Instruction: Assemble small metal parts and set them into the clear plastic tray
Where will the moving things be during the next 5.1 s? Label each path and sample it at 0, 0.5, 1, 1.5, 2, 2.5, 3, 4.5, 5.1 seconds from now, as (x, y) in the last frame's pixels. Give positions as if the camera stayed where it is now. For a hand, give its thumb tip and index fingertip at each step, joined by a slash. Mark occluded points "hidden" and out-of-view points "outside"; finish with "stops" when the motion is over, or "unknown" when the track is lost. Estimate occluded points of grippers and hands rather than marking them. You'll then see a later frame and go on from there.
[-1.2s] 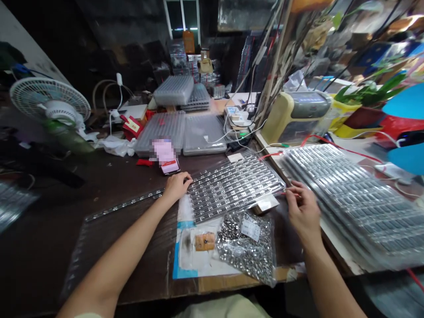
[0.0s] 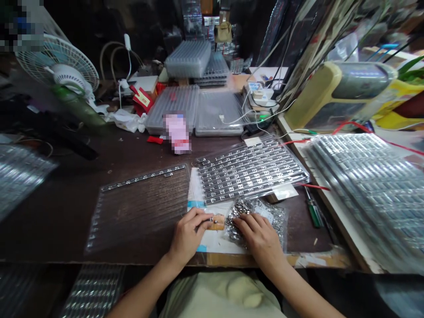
left hand: (208, 220)/(213, 216) (213, 222)/(218, 219) (204, 215)/(209, 212) (204, 215)/(209, 211) (212, 216)/(216, 212) (223, 224)/(227, 221) (190, 178)/(191, 177) (209, 218)/(214, 214) (214, 222)/(219, 219)
right hand: (241, 224)/(233, 221) (241, 221)/(237, 220) (217, 220)/(217, 221) (213, 220)/(212, 220) (243, 226)/(233, 220) (243, 221)/(238, 222) (232, 224)/(230, 225) (244, 225)/(234, 218) (242, 220)/(238, 218)

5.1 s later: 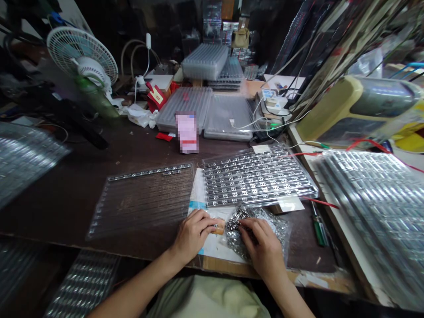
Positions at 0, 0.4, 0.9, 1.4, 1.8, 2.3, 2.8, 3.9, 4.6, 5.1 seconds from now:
small silver metal part: (212, 220) (210, 218) (219, 221) (210, 203) (204, 191) hidden hidden hidden hidden hidden
small silver metal part: hidden hidden hidden hidden hidden hidden (199, 177) (215, 226) (209, 219) hidden
left hand: (215, 225)/(219, 223) (208, 218)/(212, 216) (218, 223)/(221, 220) (224, 228)/(227, 226) (205, 193)/(208, 191) (189, 168)/(191, 168) (196, 180)/(201, 177) (217, 227)/(218, 224) (207, 218)/(209, 217) (196, 201)/(198, 200)
right hand: (244, 228)/(239, 225) (217, 225)/(216, 225) (241, 231)/(232, 224) (242, 229)/(238, 228) (240, 229)/(233, 225) (229, 227)/(226, 227) (217, 224)/(215, 225) (242, 228)/(238, 226) (234, 227)/(232, 225) (237, 229)/(231, 228)

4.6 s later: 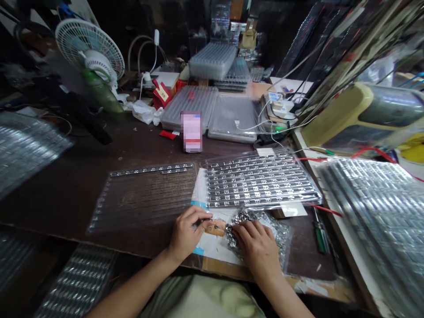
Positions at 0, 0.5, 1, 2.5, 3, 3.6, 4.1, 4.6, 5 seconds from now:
clear ridged plastic tray, mostly empty: (144, 198) (148, 196) (152, 192) stops
small silver metal part: hidden hidden hidden hidden hidden hidden (202, 192) (216, 226) (212, 221)
left hand: (210, 219)/(211, 218) (198, 200)/(200, 200) (202, 202)/(203, 200) (222, 219)/(224, 218) (199, 168)/(199, 169) (212, 164)/(212, 164) (202, 190)/(207, 188) (214, 226)/(218, 223) (218, 228)/(220, 225)
right hand: (236, 230)/(234, 228) (239, 232)/(233, 230) (217, 225)/(214, 224) (241, 230)/(237, 228) (227, 229)/(225, 231) (217, 227)/(214, 225) (244, 228)/(233, 219) (235, 223)/(234, 227) (241, 230)/(234, 226)

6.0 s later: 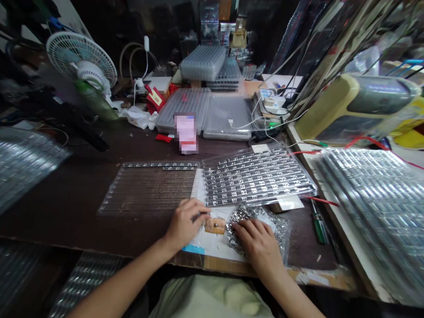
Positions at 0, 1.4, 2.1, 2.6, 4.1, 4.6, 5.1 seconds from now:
small silver metal part: hidden hidden (202, 170) (207, 217) (212, 217) hidden hidden
left hand: (207, 211)/(209, 210) (193, 167)/(193, 167) (201, 169)/(203, 168) (207, 219)/(210, 215) (210, 217)/(213, 216) (225, 227)/(228, 224) (226, 231)/(229, 231)
right hand: (239, 230)/(233, 225) (231, 228)/(227, 230) (216, 224)/(213, 223) (246, 232)/(235, 225) (235, 232)/(225, 222) (242, 230)/(235, 227) (247, 229)/(237, 223)

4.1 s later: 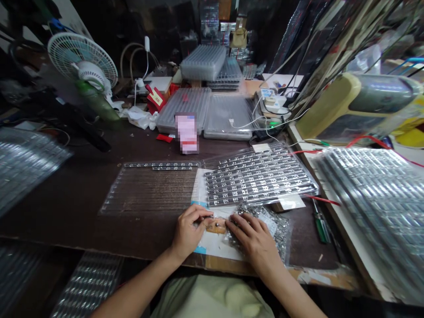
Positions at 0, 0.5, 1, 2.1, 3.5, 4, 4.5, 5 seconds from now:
small silver metal part: hidden hidden hidden (208, 172) hidden (210, 215) (211, 216) hidden
left hand: (210, 217)/(213, 215) (226, 227)/(228, 224) (227, 231)/(229, 230) (206, 173)/(207, 172) (216, 226)/(219, 224) (209, 217)/(212, 216) (210, 215)/(213, 214) (226, 228)/(229, 224)
right hand: (236, 231)/(225, 222) (243, 230)/(236, 226) (247, 229)/(237, 222) (228, 224)/(226, 225) (248, 224)/(241, 219) (218, 223)/(216, 223) (249, 230)/(237, 223) (246, 225)/(241, 222)

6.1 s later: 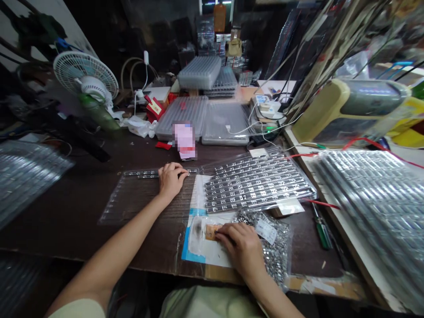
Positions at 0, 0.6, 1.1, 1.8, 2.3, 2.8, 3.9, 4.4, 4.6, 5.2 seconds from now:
small silver metal part: hidden (206, 178) (208, 224) (209, 224) (209, 224) (210, 223) hidden hidden hidden hidden
left hand: (189, 173)/(189, 173) (205, 177)/(206, 176) (206, 226)/(210, 223) (215, 232)/(219, 230) (207, 224)/(210, 222) (208, 222)/(211, 220) (223, 234)/(227, 234) (191, 172)/(192, 172) (196, 176)/(196, 176) (190, 206)/(196, 203)
right hand: (221, 231)/(221, 233) (216, 231)/(212, 228) (249, 238)/(238, 232) (242, 235)/(235, 230) (214, 230)/(212, 228) (245, 239)/(236, 232) (245, 233)/(237, 229) (247, 234)/(238, 230) (240, 234)/(235, 234) (215, 231)/(212, 231)

